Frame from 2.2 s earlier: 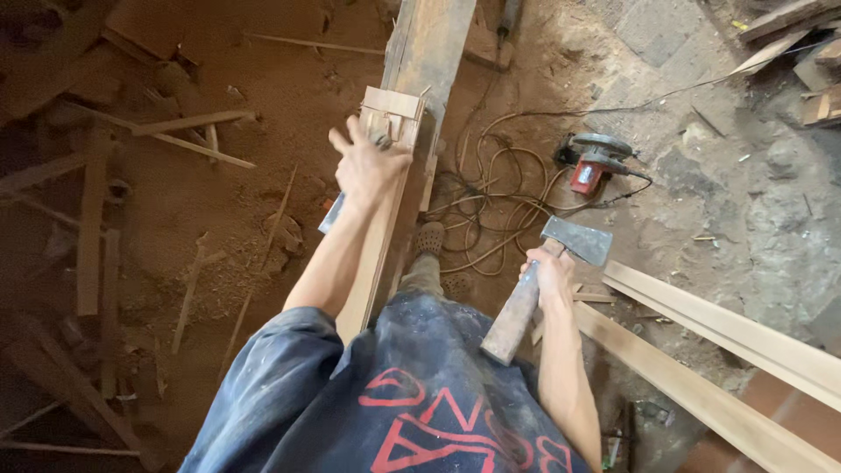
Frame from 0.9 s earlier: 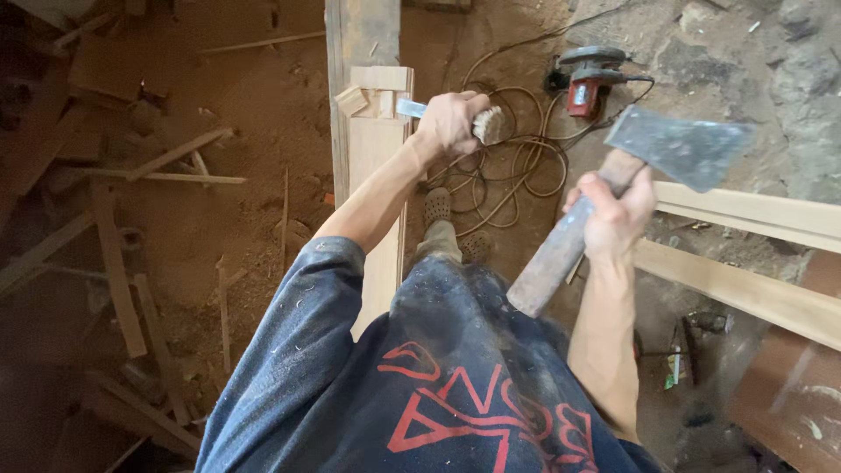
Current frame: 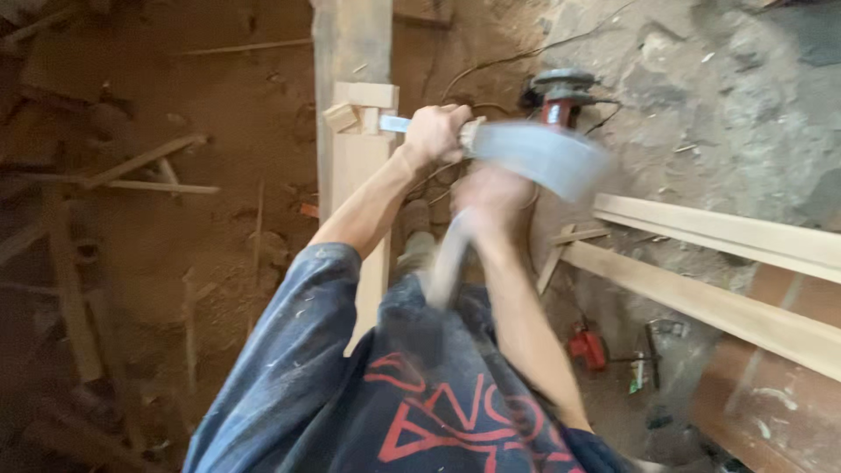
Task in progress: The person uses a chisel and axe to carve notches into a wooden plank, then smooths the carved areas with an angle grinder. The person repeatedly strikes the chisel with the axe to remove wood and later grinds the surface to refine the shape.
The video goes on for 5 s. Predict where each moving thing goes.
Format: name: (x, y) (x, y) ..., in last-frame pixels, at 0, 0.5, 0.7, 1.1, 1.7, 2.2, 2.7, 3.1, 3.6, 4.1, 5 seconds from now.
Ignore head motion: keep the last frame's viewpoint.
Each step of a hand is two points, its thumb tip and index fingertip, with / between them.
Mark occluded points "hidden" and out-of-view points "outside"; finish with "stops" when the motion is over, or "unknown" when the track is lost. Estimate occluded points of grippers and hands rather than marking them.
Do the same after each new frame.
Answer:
axe with wooden handle: (499, 184) (478, 177) (514, 188) (498, 218) (526, 241) (490, 230) (560, 255) (553, 247) (575, 235) (502, 237) (506, 232)
chisel with frayed wooden handle: (427, 130) (407, 117) (412, 127) (414, 124) (353, 198) (417, 185) (466, 175) (463, 176) (459, 173) (442, 162) (440, 149)
light notched wooden plank: (360, 204) (360, 204) (360, 204) (360, 204) (360, 265) (347, 267) stops
left hand: (453, 144)/(456, 124) (441, 145)/(445, 120) (436, 150)/(439, 128) (438, 115)/(433, 111) (393, 201)/(340, 167) (451, 196)/(452, 178) (490, 190)/(499, 170) (491, 187)/(496, 171) (489, 181)/(490, 165) (483, 173)/(482, 161) (471, 170)/(478, 152)
right hand: (463, 191)/(482, 164) (463, 182)/(472, 173) (484, 180)/(493, 175) (478, 210)/(484, 199) (509, 222)/(513, 223) (480, 224)/(486, 203) (531, 255)/(551, 236) (520, 251)/(546, 230) (519, 220)/(563, 206) (487, 235)/(504, 213) (488, 225)/(508, 202)

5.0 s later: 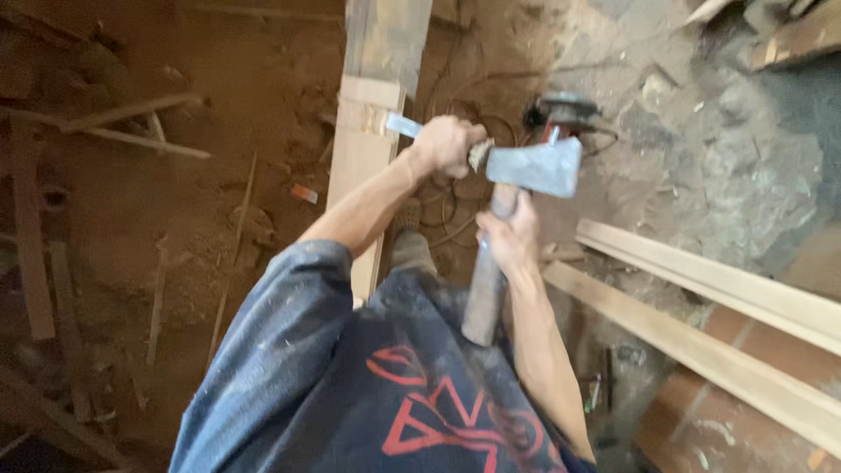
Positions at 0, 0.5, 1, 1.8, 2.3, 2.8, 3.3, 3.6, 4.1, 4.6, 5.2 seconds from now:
axe with wooden handle: (506, 217) (510, 214) (520, 242) (398, 176) (283, 144) (188, 150) (154, 121) (142, 150) (170, 176) (369, 160) (436, 169)
chisel with frayed wooden handle: (439, 139) (427, 143) (331, 193) (238, 150) (254, 151) (232, 174) (247, 174) (223, 177) (259, 174) (290, 171) (304, 166)
light notched wooden plank: (360, 184) (360, 184) (338, 247) (287, 242) (287, 242) (287, 242) (287, 242) (287, 242) (287, 242) (287, 242) (304, 257)
left hand: (469, 161)/(477, 143) (451, 158)/(459, 139) (365, 149)/(334, 134) (245, 127)/(246, 134) (245, 119)/(252, 124) (244, 138)/(240, 137) (239, 151)/(238, 150) (233, 147)/(231, 142) (266, 149)/(265, 143) (293, 142)/(291, 142) (316, 161)/(304, 163)
right hand: (489, 209)/(508, 188) (473, 205)/(490, 191) (500, 235)/(506, 220) (371, 187)/(376, 168) (203, 103)/(226, 104) (194, 166)/(210, 139) (145, 146)/(121, 103) (164, 173)/(179, 142) (200, 197)/(219, 177) (345, 174)/(356, 157) (413, 181)/(420, 173)

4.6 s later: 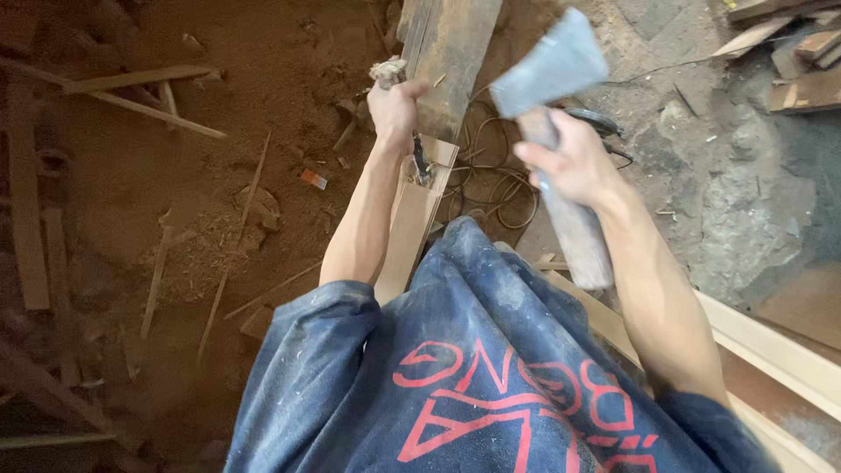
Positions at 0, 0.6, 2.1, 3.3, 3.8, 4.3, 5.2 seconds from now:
axe with wooden handle: (549, 145) (573, 164) (302, 346) outside (155, 464) (175, 425) (262, 392)
chisel with frayed wooden handle: (401, 112) (431, 115) outside (161, 453) (178, 452) (193, 423) (242, 386)
light notched wooden plank: (410, 223) (430, 219) outside stops
left hand: (417, 81)/(413, 79) (447, 114)/(430, 111) (225, 465)/(224, 463) (156, 443)/(153, 442) (170, 447)/(163, 448) (198, 416)/(188, 413) (244, 381)/(244, 381)
right hand: (521, 152)/(527, 134) (546, 168)/(552, 161) (292, 372)/(293, 348) outside outside/(155, 463) (148, 458)/(134, 442) (263, 407)/(264, 394)

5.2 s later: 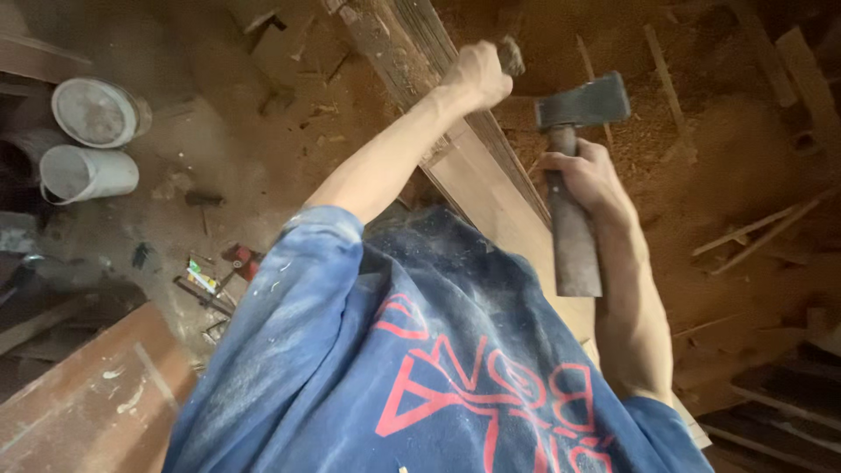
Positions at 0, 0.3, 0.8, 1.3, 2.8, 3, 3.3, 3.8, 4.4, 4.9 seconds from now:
axe with wooden handle: (569, 171) (606, 143) (627, 127) (533, 114) (493, 203) (501, 202) (500, 163) (552, 102) (436, 89) (595, 241)
chisel with frayed wooden handle: (491, 68) (496, 62) (470, 61) (462, 77) (405, 183) (351, 147) (350, 157) (421, 83) (427, 123) (465, 35)
left hand: (499, 77)/(496, 74) (521, 62)/(512, 64) (490, 61)/(489, 55) (482, 76)/(484, 70) (419, 190)/(410, 166) (384, 131)/(367, 129) (358, 126)/(351, 131) (439, 56)/(428, 62) (430, 73)/(430, 83) (496, 18)/(468, 25)
right hand: (545, 160)/(545, 157) (578, 130)/(585, 124) (610, 25)/(622, 3) (525, 87)/(531, 66) (475, 204)/(482, 199) (481, 201)/(489, 193) (472, 171)/(485, 151) (476, 15)/(476, 23) (427, 87)/(432, 76) (599, 204)/(587, 195)

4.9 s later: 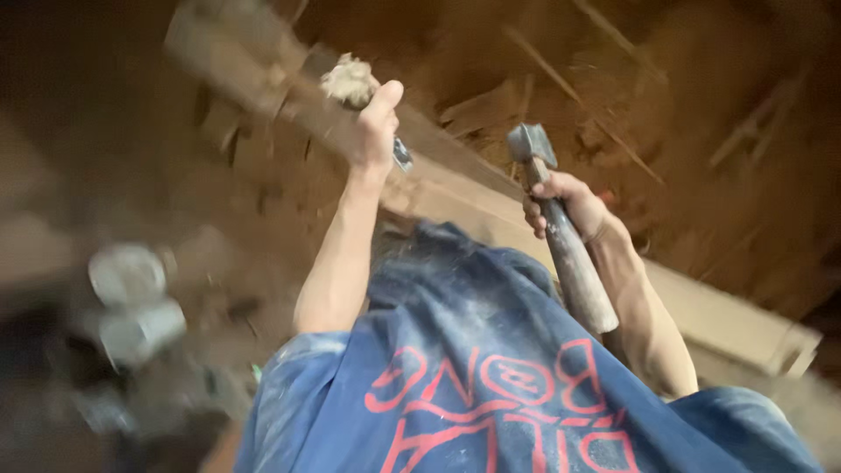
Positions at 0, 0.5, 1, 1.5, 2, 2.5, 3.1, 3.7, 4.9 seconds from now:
axe with wooden handle: (555, 217) (533, 358) outside outside (421, 422) (385, 429) (411, 469) (411, 469) hidden
chisel with frayed wooden handle: (372, 116) (515, 351) outside (430, 472) (418, 429) (386, 436) (390, 469) hidden hidden
light notched wooden plank: (591, 269) (591, 269) (591, 269) (591, 269) (591, 269) (591, 269) (591, 269) (536, 374) (574, 357)
left hand: (391, 93)/(372, 106) (507, 367)/(545, 328) (446, 450)/(457, 430) (425, 466)/(415, 457) (412, 418)/(405, 412) (401, 439)/(393, 437) (425, 422)/(425, 413) (435, 368)/(470, 342) (534, 341)/(575, 320)
right hand: (539, 189)/(528, 185) (527, 328)/(522, 306) (455, 469)/(450, 465) (409, 450)/(403, 448) (401, 403)/(394, 404) (354, 435)/(356, 435) (370, 426)/(373, 424) (475, 365)/(501, 355) (559, 360)/(588, 351)

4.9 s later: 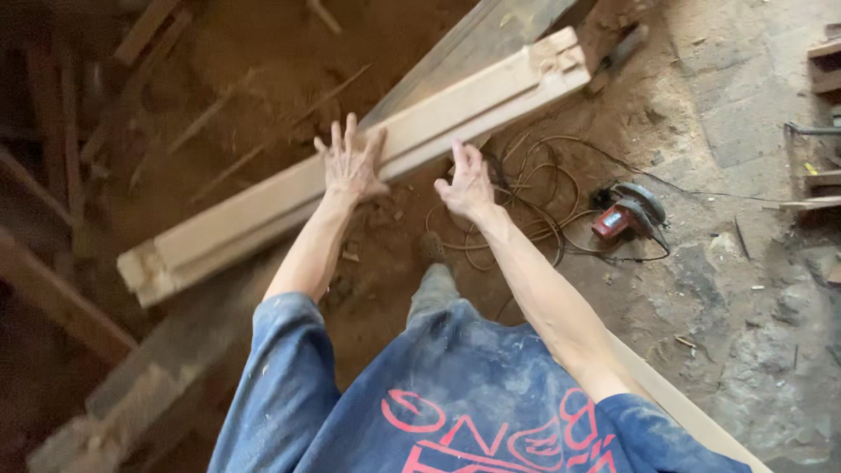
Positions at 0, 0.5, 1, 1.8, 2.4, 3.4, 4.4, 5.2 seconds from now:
light notched wooden plank: (361, 164) (434, 160) (596, 104) stops
red and grey angle grinder: (620, 55) (620, 55) (620, 55) (620, 55) (696, 85) outside (681, 158) (551, 245)
left hand: (385, 194)/(381, 123) (425, 215)/(417, 142) (598, 203)/(596, 188) (775, 102)/(756, 102) (698, 134)/(683, 138) outside/(829, 131) (679, 264)/(622, 202) (542, 352)/(518, 282)
right hand: (437, 178)/(458, 129) (461, 205)/(485, 168) (611, 227)/(625, 220) (719, 119)/(718, 124) (678, 92)/(684, 103) outside/(818, 136) (749, 156)/(662, 133) (544, 245)/(536, 235)

